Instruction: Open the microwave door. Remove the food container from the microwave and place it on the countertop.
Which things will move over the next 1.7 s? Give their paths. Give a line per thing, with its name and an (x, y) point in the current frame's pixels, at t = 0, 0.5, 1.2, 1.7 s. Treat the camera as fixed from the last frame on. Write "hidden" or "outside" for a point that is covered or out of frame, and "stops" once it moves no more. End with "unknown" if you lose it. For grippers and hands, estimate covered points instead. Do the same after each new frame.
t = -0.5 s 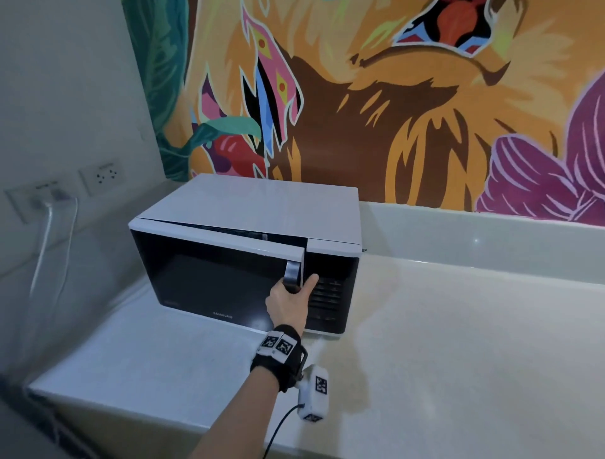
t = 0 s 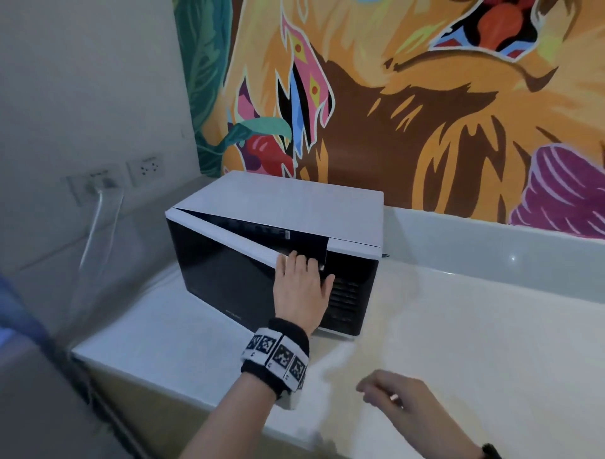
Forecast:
black microwave door with white trim: hidden (141, 305) (119, 279) (119, 279)

